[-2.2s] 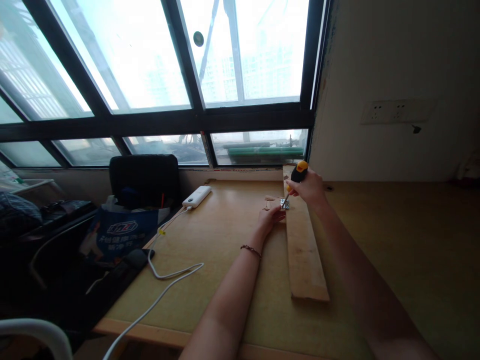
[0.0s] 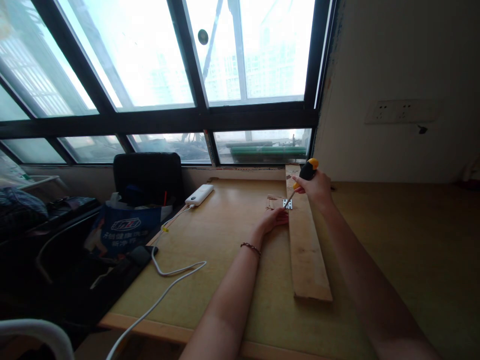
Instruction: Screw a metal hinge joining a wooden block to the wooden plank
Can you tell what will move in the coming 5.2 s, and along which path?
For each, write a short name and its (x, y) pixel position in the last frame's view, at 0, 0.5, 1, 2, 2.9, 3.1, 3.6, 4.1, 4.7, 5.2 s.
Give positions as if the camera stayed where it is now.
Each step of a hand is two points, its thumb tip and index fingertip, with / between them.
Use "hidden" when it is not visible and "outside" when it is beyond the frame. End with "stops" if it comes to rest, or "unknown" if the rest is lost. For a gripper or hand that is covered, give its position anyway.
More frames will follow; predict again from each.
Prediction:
yellow and black screwdriver: (303, 177) (304, 177) (302, 178) (306, 172) (335, 245) (336, 234) stops
small dark screw: hidden hidden hidden hidden hidden hidden hidden hidden (284, 203) (256, 201)
left hand: (285, 209)/(287, 211) (285, 209)/(286, 210) (284, 209)/(288, 211) (284, 209)/(287, 210) (284, 209)/(287, 209) (284, 209)/(287, 209) (283, 209)/(286, 208) (275, 202)/(259, 193) (286, 207)/(287, 205) (258, 201)/(258, 201)
right hand: (292, 176)/(301, 174) (291, 177)/(302, 174) (294, 183)/(303, 176) (299, 171)/(309, 166) (345, 240)/(328, 233) (315, 213)/(316, 195) (285, 212)/(284, 197) stops

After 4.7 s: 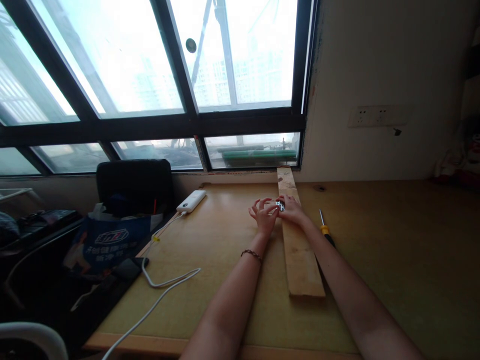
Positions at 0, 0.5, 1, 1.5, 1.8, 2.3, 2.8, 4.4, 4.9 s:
small dark screw: (277, 205) (249, 205) (249, 210) (249, 215) stops
left hand: (278, 209)/(279, 207) (251, 205)/(252, 205) (251, 209)/(247, 206) (269, 205)/(269, 206) (277, 207)/(281, 206) stops
right hand: (276, 213)/(277, 200) (277, 216)/(277, 200) (276, 216)/(277, 200) (275, 214)/(277, 200) (276, 214)/(277, 199) (277, 214)/(277, 199) (276, 213)/(278, 205) (279, 202)/(280, 194) (279, 202)/(280, 198)

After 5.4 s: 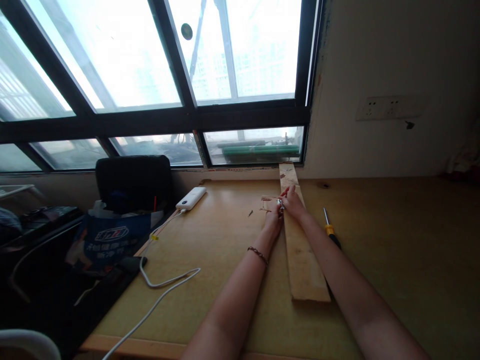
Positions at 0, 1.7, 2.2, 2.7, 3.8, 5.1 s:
small wooden block: (268, 205) hidden (264, 206) (223, 206) (222, 214) (222, 214)
small dark screw: (281, 201) hidden (252, 219) (252, 219) (252, 219) hidden

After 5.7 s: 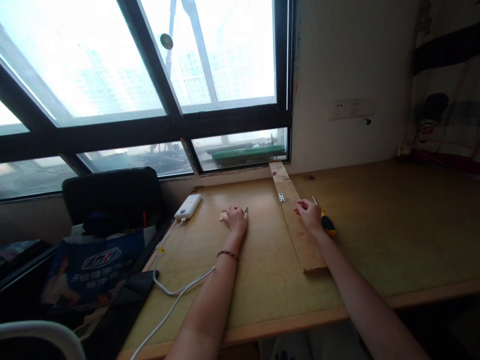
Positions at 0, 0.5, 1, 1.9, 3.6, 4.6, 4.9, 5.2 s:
yellow and black screwdriver: (326, 222) (326, 222) (326, 222) (326, 222) (326, 222) (323, 214) (326, 212) (325, 193)
right hand: (296, 203)/(295, 204) (296, 204)/(294, 205) (295, 204)/(294, 205) (297, 204)/(293, 205) (347, 255)/(333, 257) (323, 224)/(319, 215) (327, 217)/(321, 211) (336, 194)/(324, 187)

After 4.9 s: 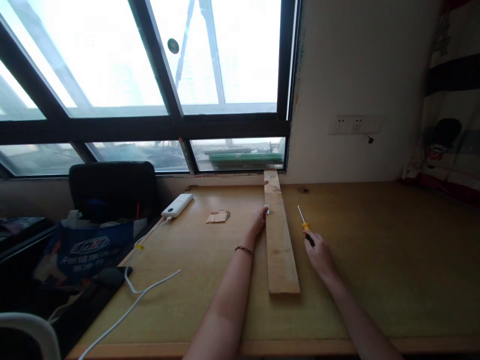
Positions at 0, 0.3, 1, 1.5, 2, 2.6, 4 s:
yellow and black screwdriver: (307, 233) (303, 216) (294, 183) (288, 186) (285, 186) stops
right hand: (306, 239)/(303, 231) (313, 220)/(304, 209) (289, 180)/(290, 188) (280, 183)/(283, 188) (277, 187)/(282, 187) (277, 186)/(283, 186) (274, 189)/(281, 190)

